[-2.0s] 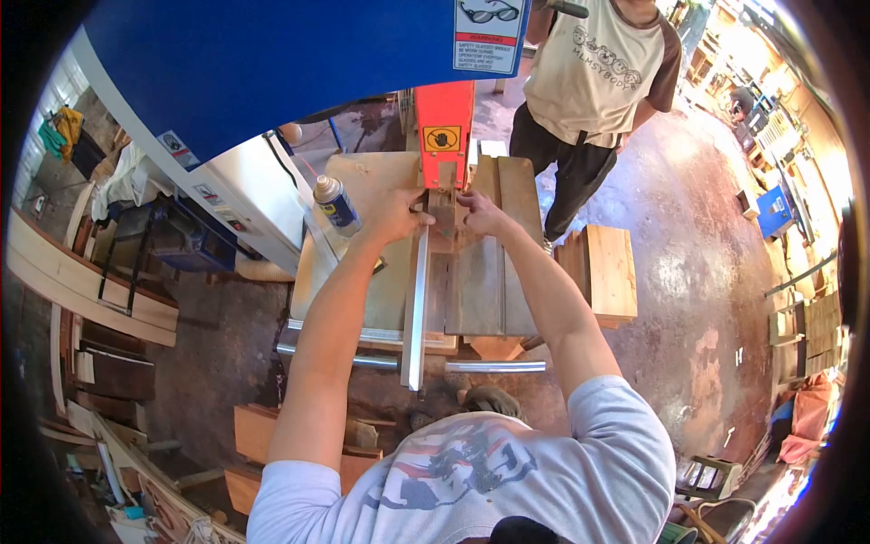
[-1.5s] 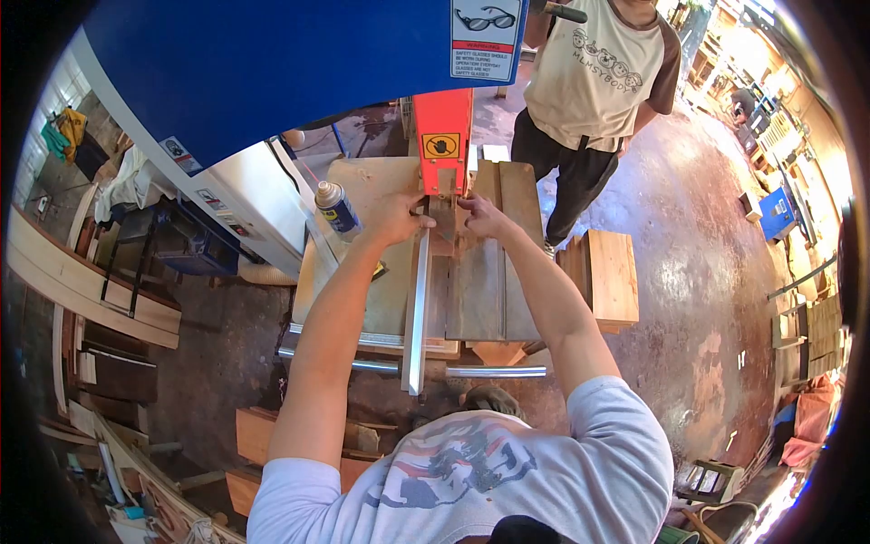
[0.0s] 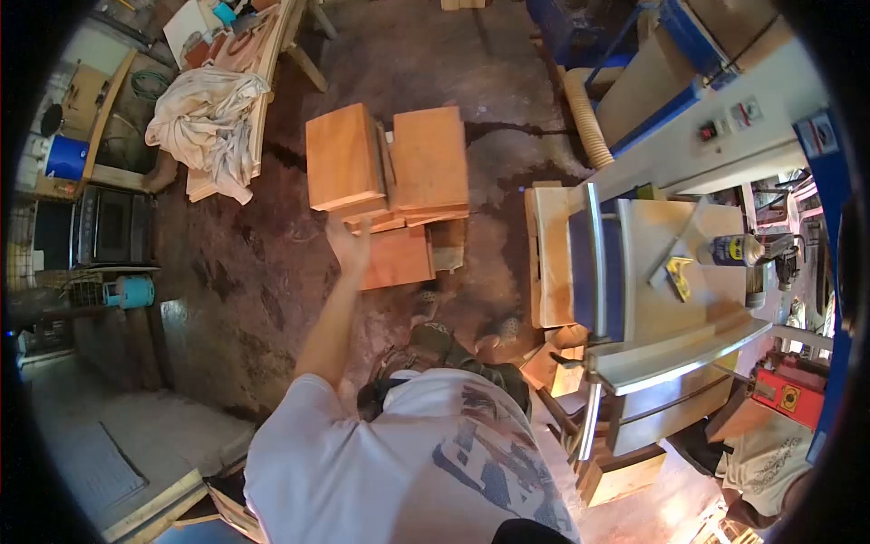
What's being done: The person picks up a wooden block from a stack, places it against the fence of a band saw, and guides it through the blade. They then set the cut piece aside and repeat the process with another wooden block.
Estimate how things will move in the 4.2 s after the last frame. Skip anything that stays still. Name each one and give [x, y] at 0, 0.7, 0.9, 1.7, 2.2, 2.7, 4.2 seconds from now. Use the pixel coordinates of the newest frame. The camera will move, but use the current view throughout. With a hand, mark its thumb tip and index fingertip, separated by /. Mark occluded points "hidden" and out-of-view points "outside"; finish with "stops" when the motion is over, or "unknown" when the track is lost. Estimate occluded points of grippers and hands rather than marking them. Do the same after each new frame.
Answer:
reddish-brown wooden block: [396, 257] [391, 263] [395, 266] [373, 287] [420, 325] [588, 393] [671, 381]
left hand: [367, 217]/[344, 206] [366, 269]/[359, 271] [365, 273]/[358, 278] [335, 302]/[350, 312] [328, 351]/[346, 288] [510, 463]/[547, 426] [619, 428]/[665, 396]
right hand: [565, 461]/[561, 458] [482, 374]/[487, 365] [458, 350]/[464, 339] [444, 357]/[458, 347] [447, 367]/[473, 340] [527, 430]/[514, 384] [601, 402]/[664, 402]

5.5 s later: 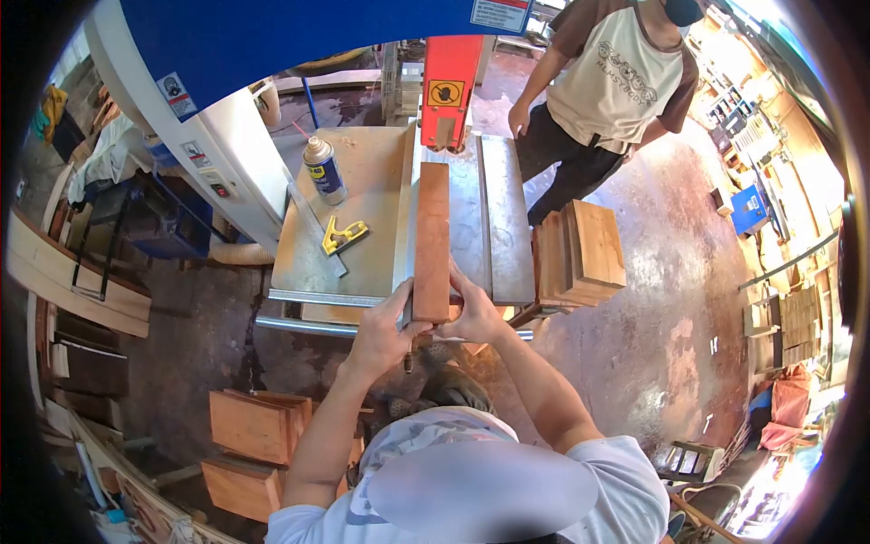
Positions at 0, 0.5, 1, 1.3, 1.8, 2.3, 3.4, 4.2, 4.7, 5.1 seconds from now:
reddish-brown wooden block: [432, 242] [433, 238] [434, 235] [435, 233] [438, 235] [436, 235] [433, 221] [432, 214] [435, 205] [432, 213]
left hand: [431, 326]/[412, 276] [430, 323]/[413, 273] [431, 318]/[417, 268] [429, 315]/[416, 267] [417, 305]/[408, 264] [426, 303]/[409, 273] [429, 294]/[416, 246] [431, 282]/[417, 233] [429, 273]/[424, 235] [428, 275]/[419, 234]
right hand: [430, 332]/[450, 251] [432, 328]/[447, 246] [431, 324]/[448, 247] [430, 320]/[445, 246] [429, 319]/[447, 243] [431, 315]/[444, 248] [430, 301]/[448, 227] [433, 289]/[446, 215] [433, 274]/[430, 242] [434, 278]/[451, 216]

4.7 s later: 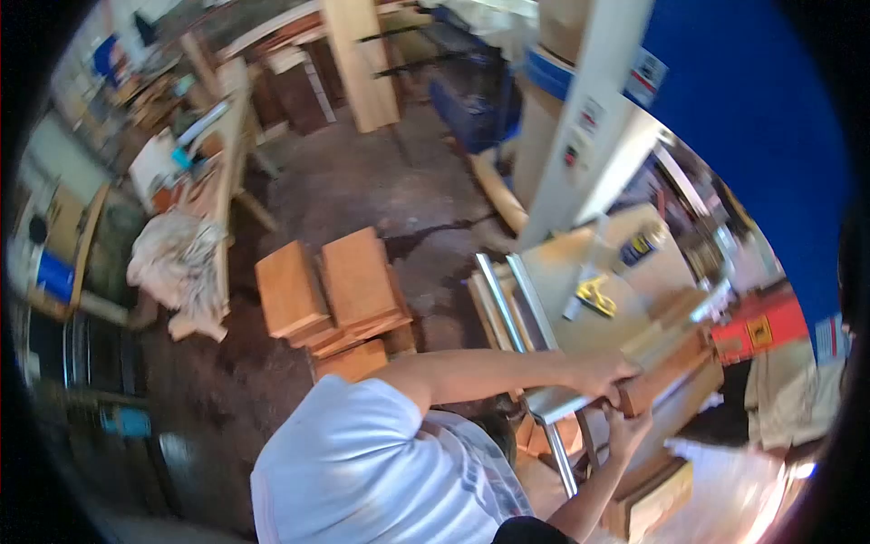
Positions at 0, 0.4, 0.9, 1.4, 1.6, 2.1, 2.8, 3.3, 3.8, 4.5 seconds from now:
left hand: [611, 400]/[639, 379] [610, 402]/[639, 374] [620, 399]/[650, 368] [624, 395]/[652, 361] [627, 396]/[653, 362] [632, 392]/[658, 360] [638, 390]/[662, 358] [640, 386]/[666, 355] [642, 382]/[667, 351] [644, 368]/[667, 347]
right hand: [609, 402]/[631, 383] [605, 405]/[658, 387] [611, 403]/[664, 378] [616, 400]/[668, 375] [617, 398]/[668, 374] [619, 395]/[673, 369] [621, 392]/[676, 368] [625, 392]/[678, 365] [630, 390]/[681, 364] [634, 386]/[682, 363]

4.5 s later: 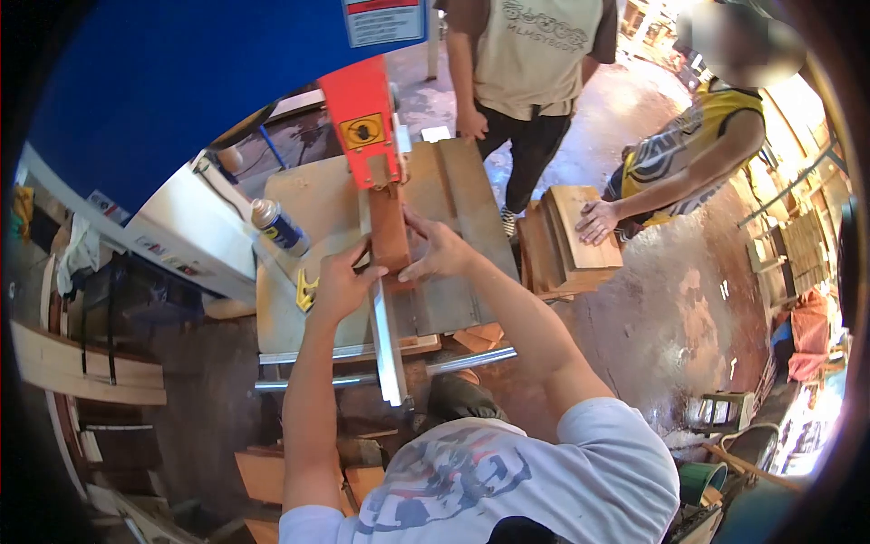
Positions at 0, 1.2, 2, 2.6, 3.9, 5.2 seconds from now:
reddish-brown wooden block: [390, 231] [390, 230] [390, 224] [390, 224] [389, 219] [389, 211]
left hand: [382, 271]/[371, 234] [380, 259]/[370, 230] [381, 250]/[368, 222] [380, 245]/[369, 217] [378, 230]/[370, 203] [369, 204]/[361, 180]
right hand: [404, 281]/[407, 207] [403, 269]/[404, 194] [403, 261]/[401, 183] [402, 257]/[399, 185] [419, 213]/[399, 185] [411, 187]/[395, 173]

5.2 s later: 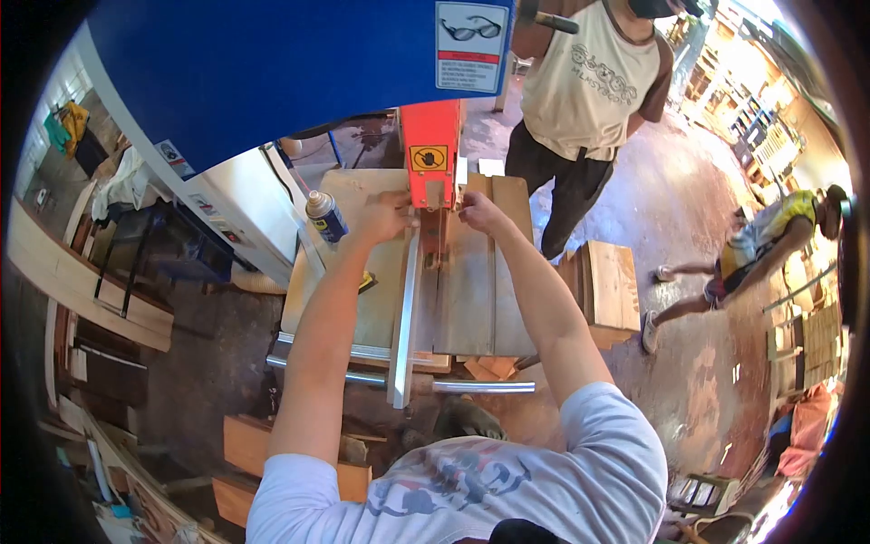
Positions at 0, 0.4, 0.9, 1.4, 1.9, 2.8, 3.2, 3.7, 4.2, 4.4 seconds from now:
wooden block with a rippled edge: hidden [345, 496] [345, 496] [356, 493] [331, 536] [404, 505] [379, 451] [413, 363] [426, 329] [429, 315]
left hand: [417, 221]/[415, 197] [326, 459]/[324, 452] [342, 526]/[346, 534] [365, 516]/[376, 513] outside outside outside/[329, 535] [436, 436]/[386, 414] [423, 424]/[391, 372] [424, 408]/[397, 368]
right hand: [458, 213]/[447, 197] [520, 241]/[518, 221] [539, 446]/[537, 437] [541, 455]/[543, 443] [386, 509]/[390, 488] [455, 473]/[419, 452] [441, 496]/[482, 425] [431, 401]/[443, 350] [441, 359]/[444, 316] [445, 340]/[443, 307]

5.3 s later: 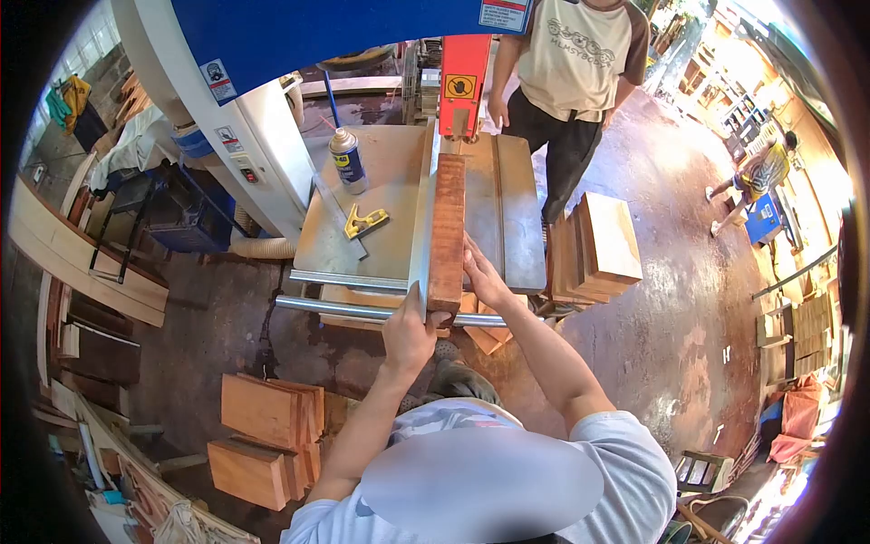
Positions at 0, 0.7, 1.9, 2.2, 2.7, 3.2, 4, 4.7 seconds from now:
wooden block with a rippled edge: [447, 233] [447, 229] [449, 218] [449, 214] [448, 210] [449, 207] [449, 201] [450, 196]
left hand: [446, 314]/[419, 283] [448, 312]/[418, 278] [450, 299]/[440, 256] [450, 295]/[440, 252] [450, 288]/[439, 248] [451, 279]/[440, 238] [451, 269]/[440, 229] [452, 258]/[439, 219]
right hand: [462, 252]/[460, 229] [448, 320]/[455, 264] [453, 312]/[456, 255] [447, 309]/[449, 259] [447, 304]/[457, 246] [451, 297]/[457, 241] [448, 287]/[451, 237] [447, 278]/[448, 234]

